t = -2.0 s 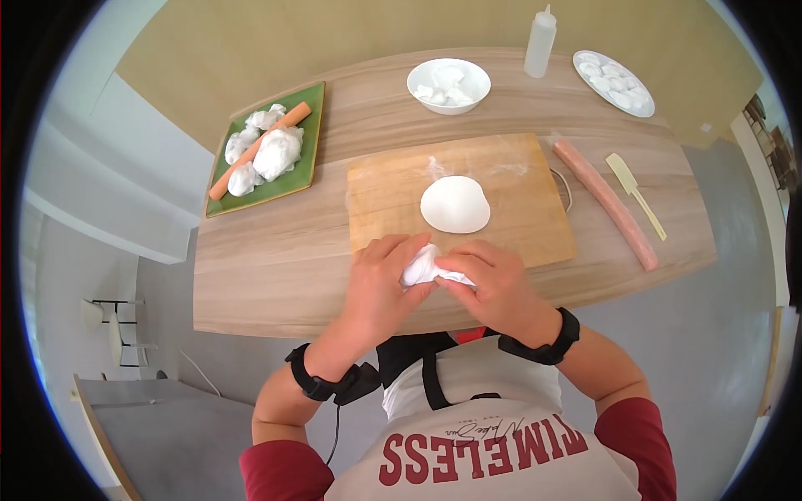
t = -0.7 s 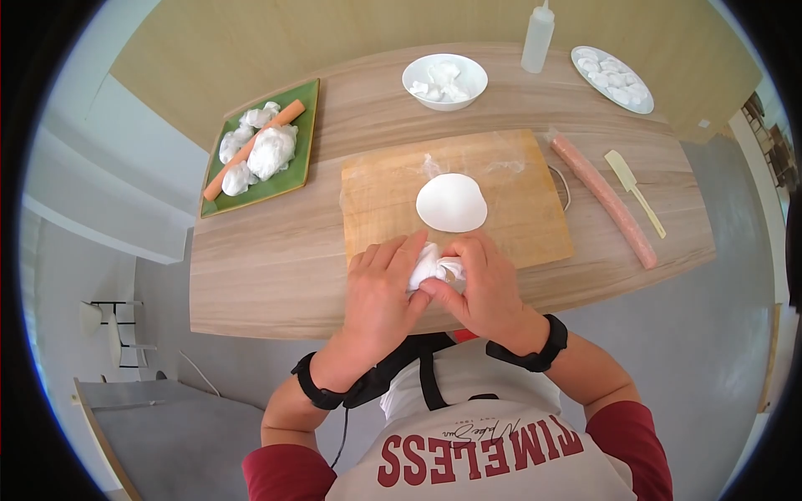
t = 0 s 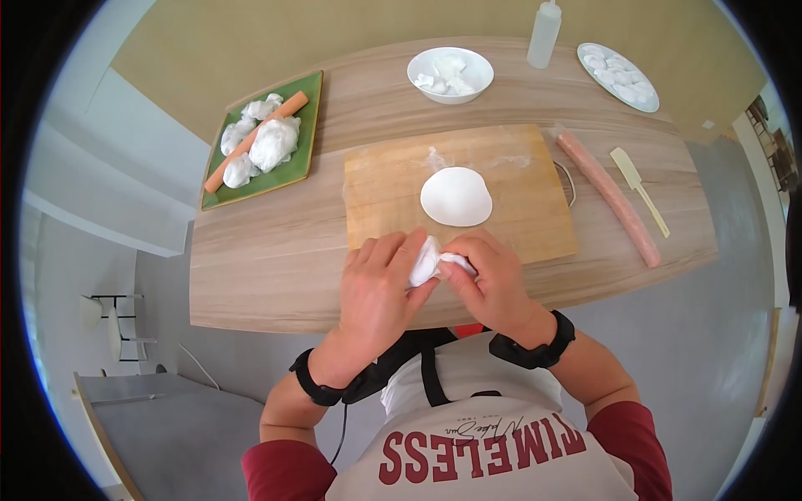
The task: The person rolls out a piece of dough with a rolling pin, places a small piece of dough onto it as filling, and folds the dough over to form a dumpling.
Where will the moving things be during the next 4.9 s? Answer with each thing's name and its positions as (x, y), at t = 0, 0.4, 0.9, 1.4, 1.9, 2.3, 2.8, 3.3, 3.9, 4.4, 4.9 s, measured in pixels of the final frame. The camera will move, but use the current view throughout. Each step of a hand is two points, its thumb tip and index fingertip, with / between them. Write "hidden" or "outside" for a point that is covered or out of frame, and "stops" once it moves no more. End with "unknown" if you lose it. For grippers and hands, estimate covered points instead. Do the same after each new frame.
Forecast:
large white dough lump: (424, 263) (418, 264) (421, 253) (421, 256) (415, 274) (406, 273) (369, 154) (383, 126) (367, 125) stops
small white dough piece: hidden hidden hidden hidden hidden (494, 263) (492, 253) (537, 241) hidden hidden hidden
left hand: (427, 280)/(421, 233) (440, 285)/(423, 238) (422, 269)/(418, 219) (434, 282)/(425, 232) (447, 283)/(441, 251) (424, 256)/(430, 245) (370, 172)/(367, 134) (374, 132)/(387, 102) (443, 187)/(480, 174) (449, 229)/(471, 204) (413, 215)/(456, 196)
right hand: (444, 266)/(449, 253) (468, 258)/(467, 250) (443, 265)/(446, 242) (446, 254)/(445, 240) (446, 258)/(444, 230) (471, 265)/(464, 243) (489, 229)/(476, 215) (537, 201)/(510, 201) (451, 257)/(444, 190) (442, 237)/(437, 170) (402, 321)/(390, 255)

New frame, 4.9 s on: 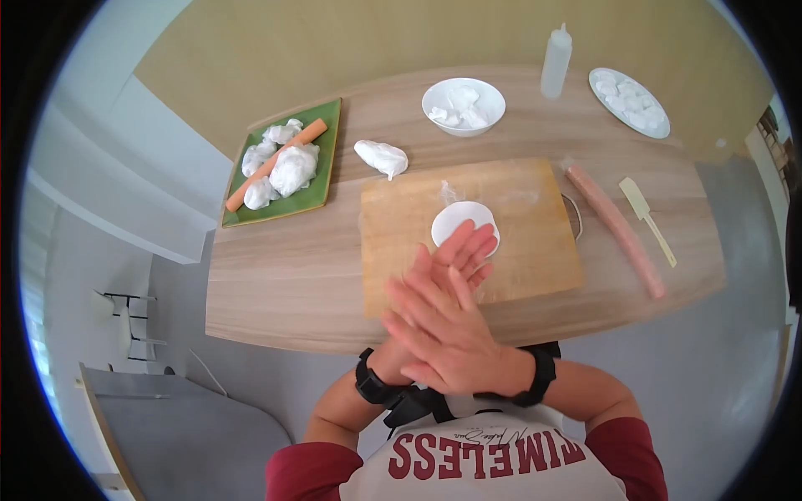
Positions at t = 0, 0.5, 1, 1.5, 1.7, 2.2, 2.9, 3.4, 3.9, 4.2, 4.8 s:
small white dough piece: hidden hidden hidden (448, 300) (443, 294) (474, 290) (512, 246) (524, 244) (539, 239) (542, 245) (514, 256)
round white dough wrapper: (465, 228) (465, 228) (465, 228) (465, 228) (465, 228) (465, 228) (468, 230) (475, 247) (476, 251) (477, 250) (484, 254)
left hand: (421, 250)/(464, 231) (418, 265)/(460, 246) (429, 282)/(479, 254) (440, 279)/(463, 268) (437, 274)/(456, 263) (456, 270)/(473, 249) (456, 225)/(451, 202) (465, 237)/(471, 226) (471, 252)/(474, 228) (470, 251)/(473, 226) (467, 251)/(471, 236)
right hand: (406, 349)/(397, 289) (436, 307)/(441, 247) (421, 340)/(402, 292) (485, 278)/(482, 258) (477, 304)/(478, 283) (474, 305)/(478, 275) (513, 261)/(515, 238) (529, 250)/(522, 234) (548, 242)/(534, 227) (547, 244)/(531, 229) (516, 260)/(505, 244)

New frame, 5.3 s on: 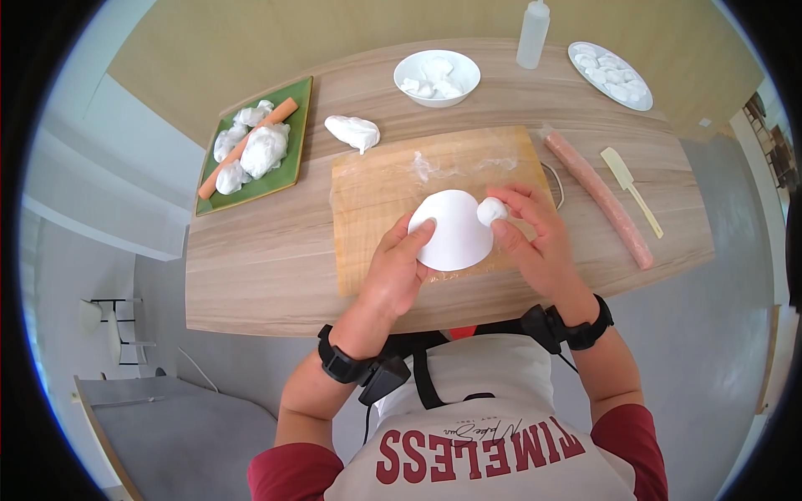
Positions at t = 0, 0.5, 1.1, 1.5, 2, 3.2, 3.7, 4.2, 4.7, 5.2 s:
small white dough piece: (491, 212) (467, 237) (457, 241) (455, 247) (464, 254) (467, 251) (462, 257) (468, 261) (456, 248) (463, 253)
round white dough wrapper: (451, 230) (453, 238) (454, 239) (457, 242) (464, 247) (469, 247) (461, 260) (466, 264) (455, 249) (461, 251)
left hand: (429, 218)/(439, 209) (435, 227)/(450, 216) (460, 243)/(458, 218) (455, 252)/(452, 219) (467, 262)/(463, 224) (469, 259)/(467, 225) (462, 257)/(458, 227) (472, 272)/(474, 249) (450, 241)/(456, 228) (451, 243)/(463, 231)
right hand: (493, 228)/(492, 196) (477, 251)/(474, 224) (480, 251)/(478, 218) (505, 229)/(493, 208) (492, 231)/(488, 220) (501, 223)/(498, 227) (495, 222)/(490, 208) (494, 212)/(476, 209) (503, 276)/(486, 256) (490, 282)/(486, 268)

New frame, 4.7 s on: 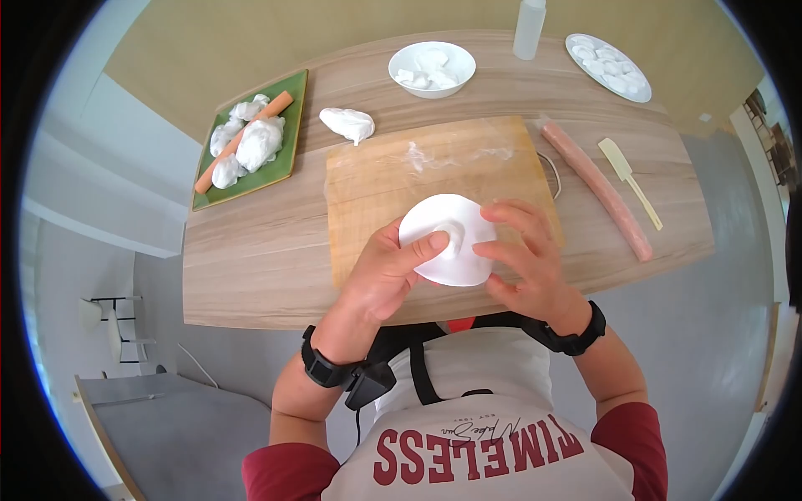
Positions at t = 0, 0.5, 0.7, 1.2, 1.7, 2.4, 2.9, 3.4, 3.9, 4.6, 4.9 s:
small white dough piece: (449, 238) (456, 242) (456, 251) (472, 246) (462, 247) (456, 245) (460, 247) (462, 250) (469, 251) (468, 259) (472, 263)
round white dough wrapper: (449, 239) (455, 241) (453, 249) (465, 243) (455, 245) (452, 243) (455, 245) (456, 246) (463, 247) (461, 257) (466, 260)
left hand: (442, 230)/(449, 217) (443, 232)/(456, 221) (450, 241)/(454, 215) (458, 283)/(442, 218) (450, 274)/(450, 244) (454, 276)/(450, 258) (461, 282)/(469, 265) (445, 279)/(436, 260) (456, 292)/(460, 275) (434, 288)/(439, 265) (443, 291)/(454, 273)
right hand: (497, 266)/(479, 245) (484, 273)/(479, 257) (479, 272)/(479, 255) (484, 266)/(486, 245) (487, 271)/(490, 260) (483, 278)/(484, 270) (480, 278)/(483, 260) (479, 289)/(481, 274) (476, 291)/(473, 269) (477, 299)/(466, 283) (473, 299)/(465, 289)

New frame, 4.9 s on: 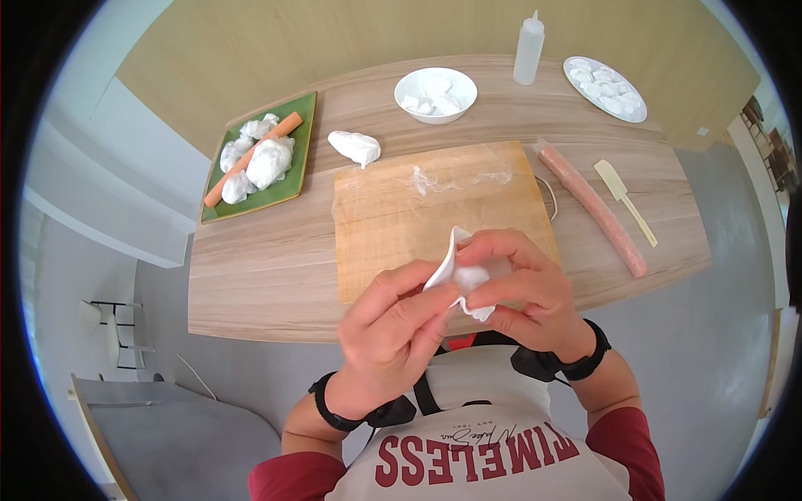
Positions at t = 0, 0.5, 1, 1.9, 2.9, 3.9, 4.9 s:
small white dough piece: (471, 278) (477, 280) (466, 285) hidden (462, 293) (458, 302) (456, 296)
round white dough wrapper: (466, 276) (477, 276) (468, 287) (463, 279) (460, 285) (462, 293) (461, 298)
left hand: (445, 304)/(456, 286) (454, 311)/(467, 285) (443, 308)/(441, 289) (441, 317)/(464, 297) (433, 325)/(462, 306) (444, 328)/(437, 232) (419, 294)/(439, 262)
right hand: (472, 312)/(466, 301) (476, 308)/(483, 286) (483, 311)/(475, 275) (483, 311)/(475, 291) (475, 325)/(475, 320) (494, 272)/(489, 230) (478, 285)/(478, 269)

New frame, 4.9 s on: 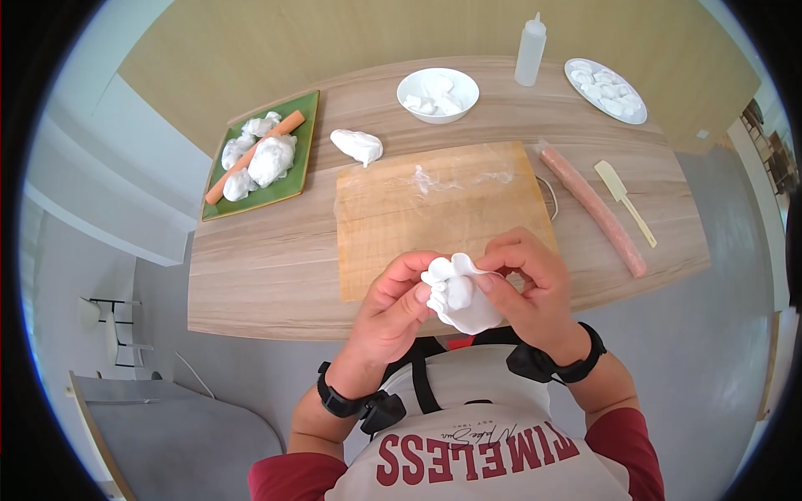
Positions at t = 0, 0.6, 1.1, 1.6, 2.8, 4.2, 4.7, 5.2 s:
round white dough wrapper: (464, 293) (457, 294) (463, 308) (455, 299) (448, 306) (449, 302) (447, 289) (454, 299)
left hand: (422, 289)/(442, 258) (445, 280)/(449, 258) (458, 305)/(464, 275) (451, 292)/(449, 266) (451, 301)/(451, 270) (455, 311)/(457, 271) (457, 308)/(451, 257) (455, 307)/(456, 281)
right hand: (481, 280)/(481, 265) (477, 287)/(477, 269) (477, 296)/(478, 286) (483, 295)/(488, 284) (479, 315)/(478, 306) (477, 316)/(474, 314) (479, 318)/(484, 298) (477, 309)/(486, 282)

